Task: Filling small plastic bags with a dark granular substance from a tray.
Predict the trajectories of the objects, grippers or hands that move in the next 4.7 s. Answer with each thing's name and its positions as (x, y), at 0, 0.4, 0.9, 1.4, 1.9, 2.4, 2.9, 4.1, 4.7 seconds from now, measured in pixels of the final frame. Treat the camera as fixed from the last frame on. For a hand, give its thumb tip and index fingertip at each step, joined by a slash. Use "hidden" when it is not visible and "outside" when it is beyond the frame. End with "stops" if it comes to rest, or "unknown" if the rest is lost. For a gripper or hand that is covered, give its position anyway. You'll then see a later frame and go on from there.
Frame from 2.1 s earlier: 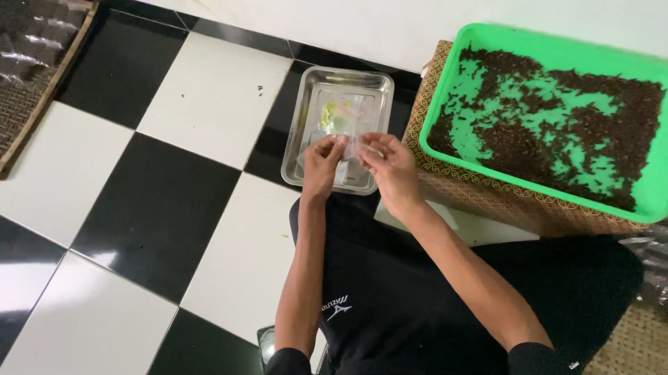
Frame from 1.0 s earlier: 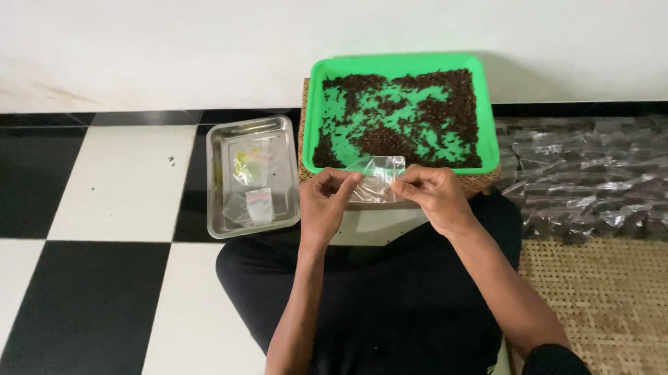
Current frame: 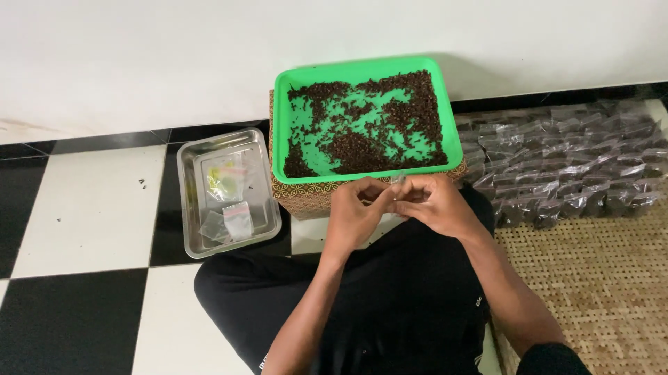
small clear plastic zip bag: (397, 192) (394, 195) (384, 197) (380, 198) (381, 203) (382, 203) (371, 211) (352, 190) (269, 150)
left hand: (400, 190)/(397, 190) (393, 187)/(393, 190) (388, 192)/(389, 210) (390, 196)/(388, 213) (388, 204)/(377, 220) (380, 220)/(368, 235) (376, 213)/(365, 222) (374, 198)/(366, 172) (296, 150)/(281, 133)
right hand: (386, 208)/(395, 207) (393, 195)/(392, 197) (390, 202)/(390, 203) (388, 204)/(394, 217) (393, 192)/(400, 203) (393, 193)/(383, 189) (379, 202)/(367, 199) (364, 176)/(361, 169) (354, 159)/(351, 150)

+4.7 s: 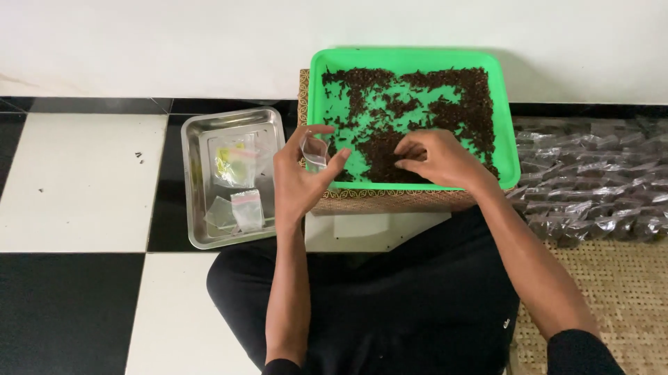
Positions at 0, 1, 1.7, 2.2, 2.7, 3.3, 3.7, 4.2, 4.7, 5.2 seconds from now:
small clear plastic zip bag: (315, 152) (383, 133) (379, 131) (378, 132) (373, 135) (375, 134) (374, 128) (371, 130) (374, 138) (377, 139)
left hand: (348, 156)/(331, 132) (391, 140)/(376, 128) (385, 138)/(368, 129) (383, 143)/(367, 130) (389, 137)/(371, 129) (394, 146)/(376, 131) (382, 139)/(370, 130) (380, 138)/(367, 127) (384, 147)/(374, 128) (388, 146)/(375, 137)
right hand: (401, 166)/(397, 155) (396, 144)/(394, 133) (386, 114)/(373, 101) (390, 122)/(367, 100) (385, 142)/(375, 128) (383, 136)/(374, 137) (409, 151)/(407, 131) (385, 168)/(389, 136) (388, 159)/(386, 150) (390, 129)/(381, 116)

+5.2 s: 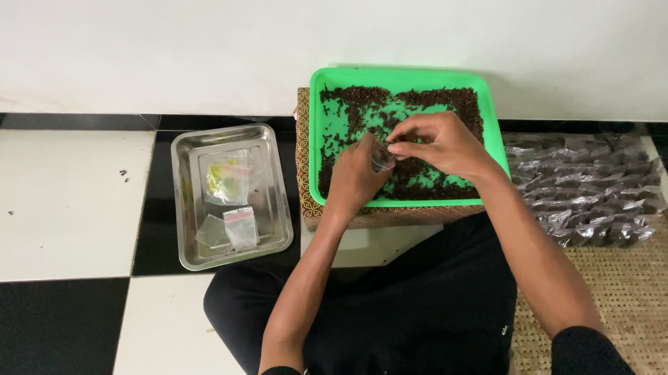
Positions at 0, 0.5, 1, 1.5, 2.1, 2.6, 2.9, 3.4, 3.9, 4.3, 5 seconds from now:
small clear plastic zip bag: (382, 157) (381, 156) (345, 140) (338, 140) (334, 138) (353, 151) (369, 159) (380, 159) (379, 159) stops
left hand: (393, 164)/(380, 156) (390, 162)/(378, 156) (368, 139)/(355, 134) (360, 139)/(351, 132) (354, 134)/(345, 129) (373, 147)/(363, 140) (389, 165)/(374, 153) (391, 175)/(375, 162) (390, 172)/(371, 160) stops
right hand: (398, 148)/(388, 136) (397, 144)/(382, 127) (368, 169)/(362, 151) (315, 182)/(314, 154) (330, 188)/(324, 173) (381, 180)/(378, 175) (391, 186)/(384, 172) (400, 149)/(394, 137) (387, 151)/(375, 131) (401, 151)/(373, 132) (402, 184)/(396, 166)

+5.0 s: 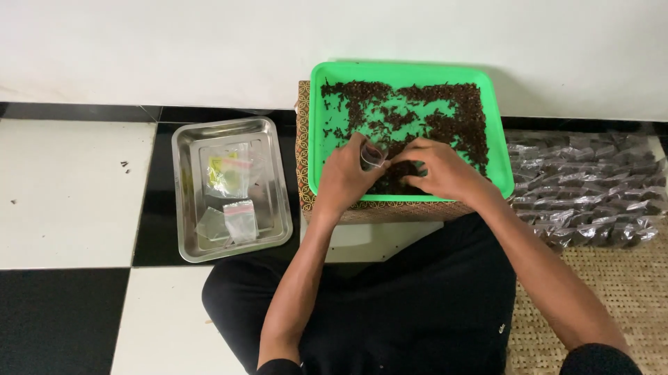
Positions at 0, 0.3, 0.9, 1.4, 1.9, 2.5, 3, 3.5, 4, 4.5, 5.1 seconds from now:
small clear plastic zip bag: (373, 155) (373, 157) (372, 157) (371, 155) (368, 150) (381, 146) (383, 145) (375, 148) (369, 154) stops
left hand: (389, 165)/(373, 157) (391, 170)/(374, 157) (390, 171)/(369, 156) (387, 170)/(367, 158) (387, 169)/(363, 150) (384, 168)/(376, 154) (380, 169)/(371, 154) (392, 175)/(366, 144) (380, 166)/(363, 160) stops
right hand: (402, 180)/(395, 162) (402, 169)/(397, 158) (375, 145)/(368, 131) (383, 144)/(373, 134) (383, 157)/(375, 156) (404, 142)/(398, 144) (397, 156)/(394, 145) (376, 157)/(369, 153) (385, 155)/(385, 138) (386, 164)/(380, 153) (388, 143)/(393, 133)

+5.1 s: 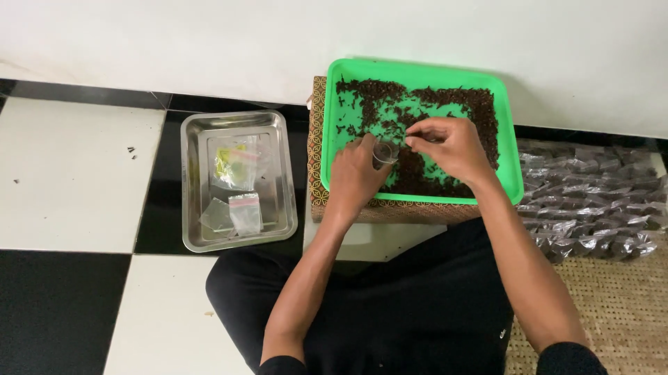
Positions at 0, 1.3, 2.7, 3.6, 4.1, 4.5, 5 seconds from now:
left hand: (393, 165)/(375, 159) (387, 161)/(375, 159) (387, 166)/(374, 159) (387, 165)/(375, 161) (386, 165)/(372, 163) (380, 181)/(365, 166) (385, 178)/(376, 165)
right hand: (405, 142)/(410, 132) (403, 164)/(398, 153) (384, 162)/(377, 149) (401, 153)/(393, 145) (410, 178)/(407, 154) (388, 175)/(380, 149) (400, 155)/(396, 147)

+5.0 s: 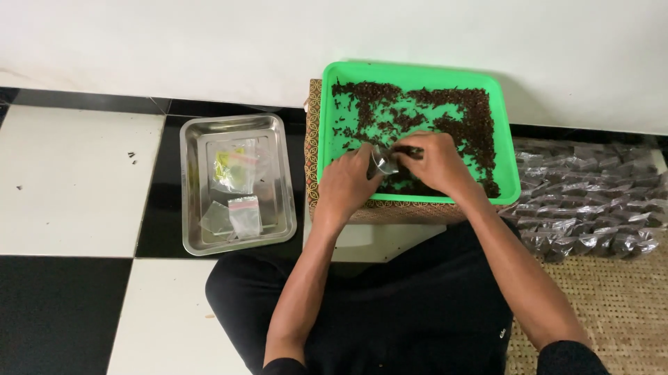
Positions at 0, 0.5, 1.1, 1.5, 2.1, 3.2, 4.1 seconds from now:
small clear plastic zip bag: (382, 160) (380, 157) (375, 160) (381, 156) (378, 145) stops
left hand: (382, 178)/(373, 165) (386, 176)/(368, 162) (383, 180)/(368, 159) (384, 182)/(369, 163) (386, 166)/(369, 153) (387, 169)/(368, 158) (383, 168)/(367, 151)
right hand: (397, 155)/(393, 147) (392, 155)/(385, 127) (389, 174)/(382, 164) (394, 165)/(385, 160) (400, 159)/(396, 135) (391, 167)/(401, 161) (408, 133)/(401, 125)

